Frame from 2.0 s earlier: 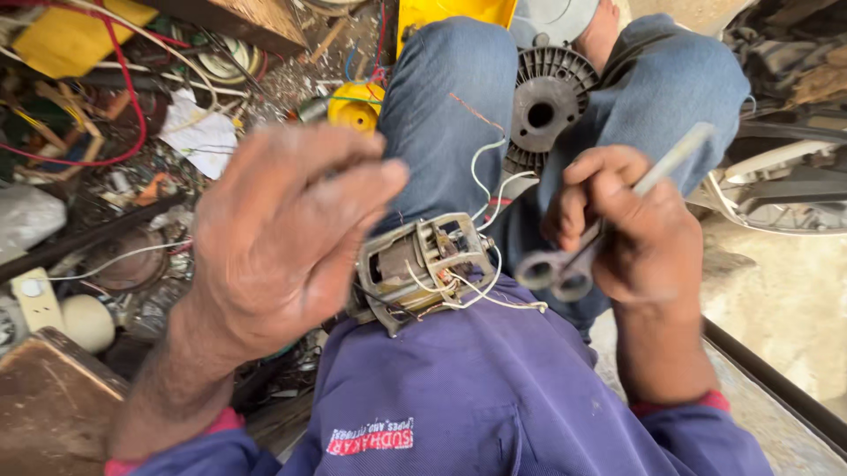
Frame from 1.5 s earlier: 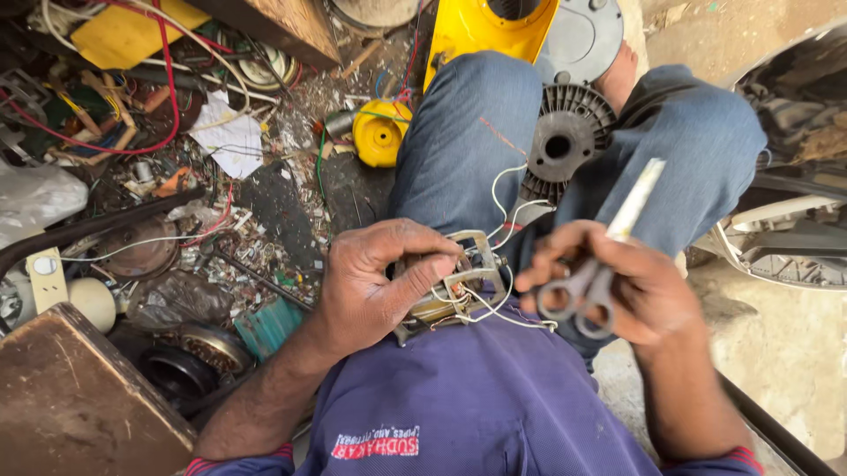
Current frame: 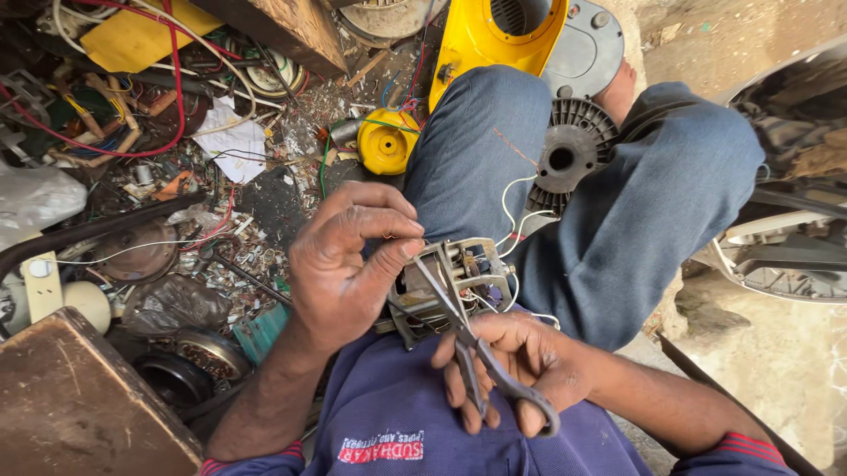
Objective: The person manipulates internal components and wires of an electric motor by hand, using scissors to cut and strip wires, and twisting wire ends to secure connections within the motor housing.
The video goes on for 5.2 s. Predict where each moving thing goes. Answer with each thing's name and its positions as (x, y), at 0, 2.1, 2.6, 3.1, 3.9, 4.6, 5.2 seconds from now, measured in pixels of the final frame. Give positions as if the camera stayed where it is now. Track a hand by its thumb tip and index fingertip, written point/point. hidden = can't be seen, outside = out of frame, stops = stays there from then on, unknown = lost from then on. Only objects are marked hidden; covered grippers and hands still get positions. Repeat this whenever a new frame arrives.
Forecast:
metal electric motor with white wires: (443, 284) (431, 299) (431, 299) (443, 290) (414, 301) (423, 299) (427, 297)
dark-handled metal scissors: (468, 338) (564, 324) (438, 290) (421, 281) (390, 348) (362, 328) (431, 320)
left hand: (416, 243)/(410, 230) (173, 77)/(134, 48) (455, 332)/(418, 241) (382, 281)/(389, 237) (374, 379)/(400, 316) (386, 367)/(411, 272) (412, 357)/(450, 292)
right hand: (535, 428)/(439, 359) (542, 428)/(526, 311) (438, 354)/(475, 267) (482, 324)/(456, 300) (437, 300)/(420, 296) (453, 294)/(444, 312) (461, 310)/(448, 327)

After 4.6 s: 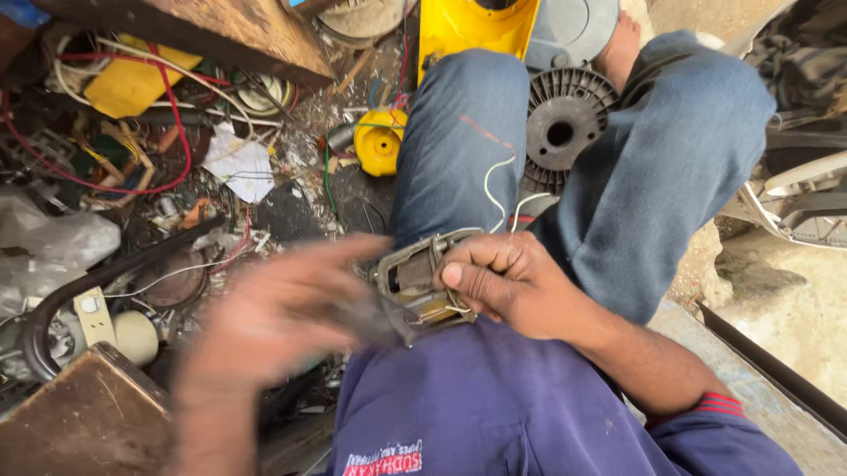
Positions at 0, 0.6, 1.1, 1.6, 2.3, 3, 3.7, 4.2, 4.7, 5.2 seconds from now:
metal electric motor with white wires: (426, 280) (431, 277) (446, 274) (428, 270) (434, 294) (432, 283) (440, 257) (423, 273) stops
dark-handled metal scissors: (360, 315) (428, 300) (430, 317) (378, 243) (440, 275) (430, 281) (400, 261) (344, 279) (373, 290) (427, 269)
left hand: (386, 350)/(405, 254) (410, 338)/(445, 270) (419, 343)/(464, 284) (381, 286)/(402, 207) (430, 342)/(451, 219) (435, 334)/(462, 219) (410, 278)/(432, 222) (370, 292)/(382, 268) (376, 322)/(414, 275) (408, 310)/(436, 253)
right hand: (451, 272)/(446, 291) (461, 287)/(451, 305) (478, 303)/(478, 325) (455, 315)/(452, 315) (460, 320)/(458, 319) (470, 324)/(449, 293) (440, 284)/(434, 255) (448, 254)/(441, 233) (444, 255)/(442, 236) (439, 268)/(443, 250)

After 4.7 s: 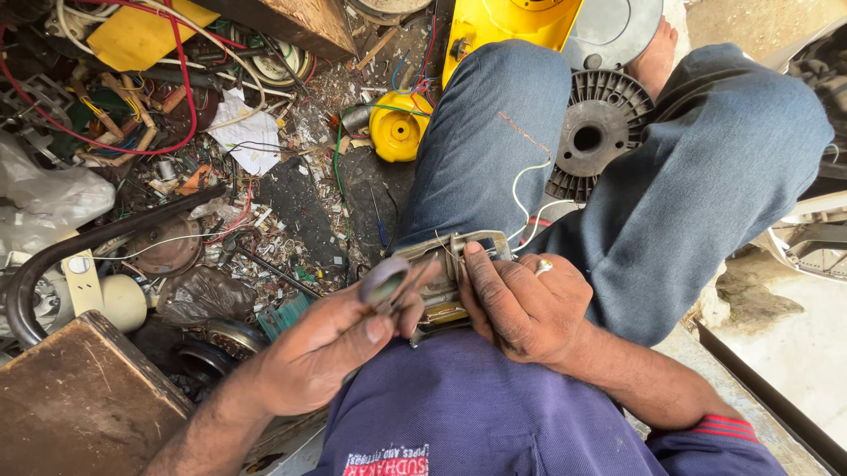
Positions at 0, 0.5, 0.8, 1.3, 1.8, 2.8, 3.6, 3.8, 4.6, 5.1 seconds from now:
metal electric motor with white wires: (441, 278) (447, 279) (435, 282) (443, 281) (447, 283) (464, 281) (454, 285) (458, 276) (446, 282) (486, 286)
dark-handled metal scissors: (390, 294) (447, 275) (308, 263) (389, 340) (287, 308) (449, 260) (336, 194) (403, 261) (360, 210) hidden
left hand: (393, 329)/(434, 281) (426, 318)/(456, 258) (353, 315)/(372, 260) (385, 357)/(418, 242) (360, 323)/(404, 263) (479, 298)/(493, 207) (428, 292)/(461, 183) (444, 291)/(439, 204) (375, 208)/(356, 188) (507, 281)/(506, 228)
right hand: (466, 263)/(469, 244) (460, 275)/(468, 259) (471, 269)/(471, 244) (495, 288)/(487, 292) (510, 288)/(501, 296) (494, 301)/(489, 303) (507, 300)/(502, 301) (477, 291)/(479, 272) (525, 285)/(520, 277) (527, 285)/(528, 273)

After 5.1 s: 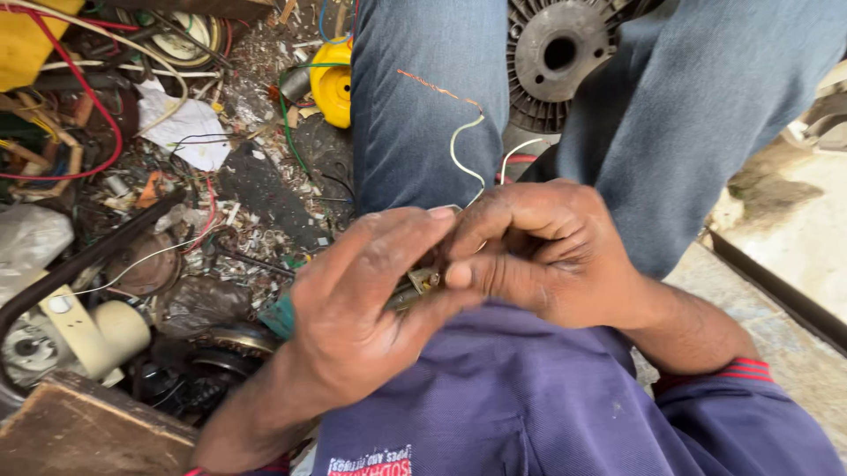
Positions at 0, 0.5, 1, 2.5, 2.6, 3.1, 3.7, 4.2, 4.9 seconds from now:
metal electric motor with white wires: (417, 282) (446, 262) (452, 264) (460, 267) (463, 268) (464, 271) (469, 276) (448, 277) (450, 279)
left hand: (441, 269)/(417, 213) (425, 251)/(432, 234) (438, 253)/(443, 232) (449, 261)/(433, 257) (451, 261)/(436, 256) (450, 255)/(434, 254) (453, 261)/(439, 259) (432, 273)/(419, 278) (427, 275)/(417, 271)
right hand: (465, 267)/(463, 254) (472, 244)/(468, 226) (467, 267)/(460, 236) (485, 271)/(463, 253) (485, 271)/(464, 255) (482, 272)/(460, 254) (483, 278)/(462, 260) (469, 287)/(445, 254) (463, 290)/(446, 264)

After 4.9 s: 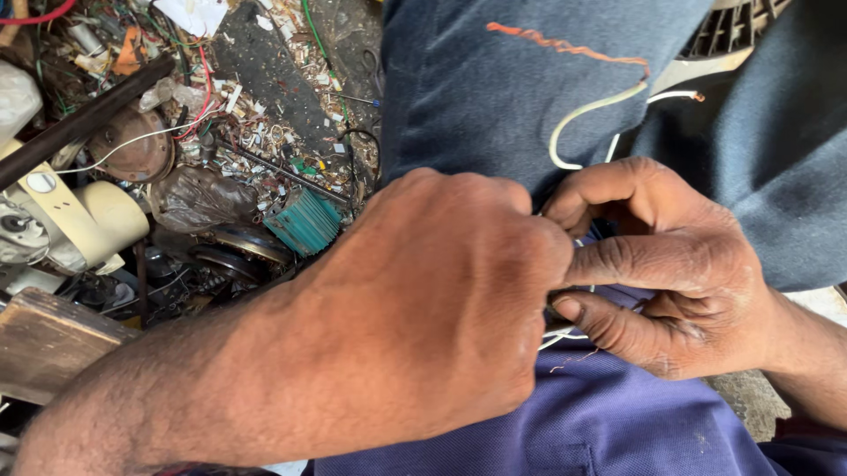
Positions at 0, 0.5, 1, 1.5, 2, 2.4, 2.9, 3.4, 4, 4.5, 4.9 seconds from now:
metal electric motor with white wires: (553, 307) (547, 303) (559, 296) (539, 311) (546, 286) (558, 282) (576, 265) (590, 258) (586, 271) stops
left hand: (526, 300)/(511, 290) (523, 291)/(500, 276) (516, 288)/(495, 283) (542, 291)/(535, 265) (515, 312)/(545, 272) (545, 321)/(563, 292) (581, 301)/(587, 274) (597, 305)/(607, 277) (579, 293)/(600, 273) (579, 286)/(590, 270) (580, 277)/(579, 262)
right hand: (560, 315)/(546, 276) (554, 313)/(542, 276) (545, 305)/(531, 268) (557, 295)/(554, 260) (567, 287)/(565, 268) (574, 296)/(561, 263) (584, 300)/(573, 270) (596, 303)/(587, 272) (589, 300)/(584, 268) (591, 299)/(585, 266) (585, 289)/(581, 254)

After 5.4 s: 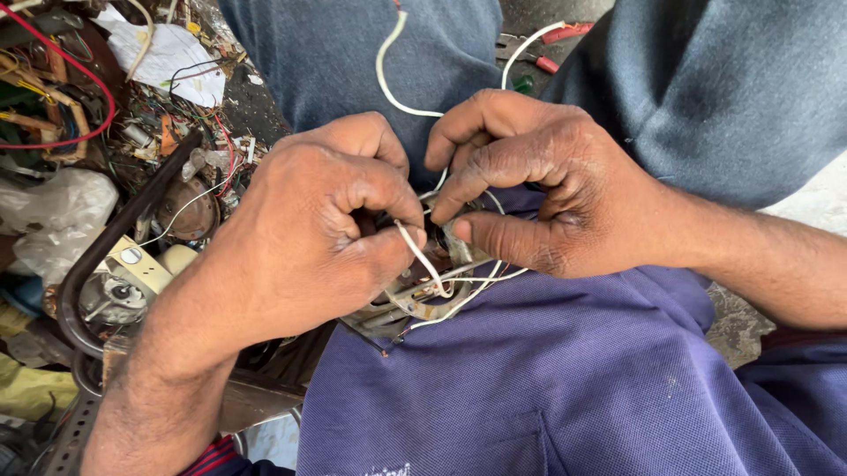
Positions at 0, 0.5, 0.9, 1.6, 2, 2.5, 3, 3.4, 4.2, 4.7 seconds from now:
metal electric motor with white wires: (421, 271) (416, 269) (407, 275) (380, 300) (380, 283) (341, 294) (368, 263) (383, 244) (435, 254) (431, 251)
left hand: (407, 246)/(402, 232) (407, 254)/(404, 235) (417, 284)/(412, 255) (345, 287)/(336, 271) (320, 347)/(286, 227) (409, 334)/(251, 326) (401, 338)/(322, 312) (396, 379)/(314, 301) (421, 283)/(419, 245) (425, 256)/(431, 215)
right hand: (460, 239)/(443, 219) (457, 247)/(438, 222) (440, 293)/(426, 260) (489, 258)/(484, 208) (463, 281)/(439, 205) (431, 292)/(344, 165) (420, 202)/(371, 122) (488, 374)/(513, 315) (519, 222)/(512, 198) (519, 227)/(512, 199)

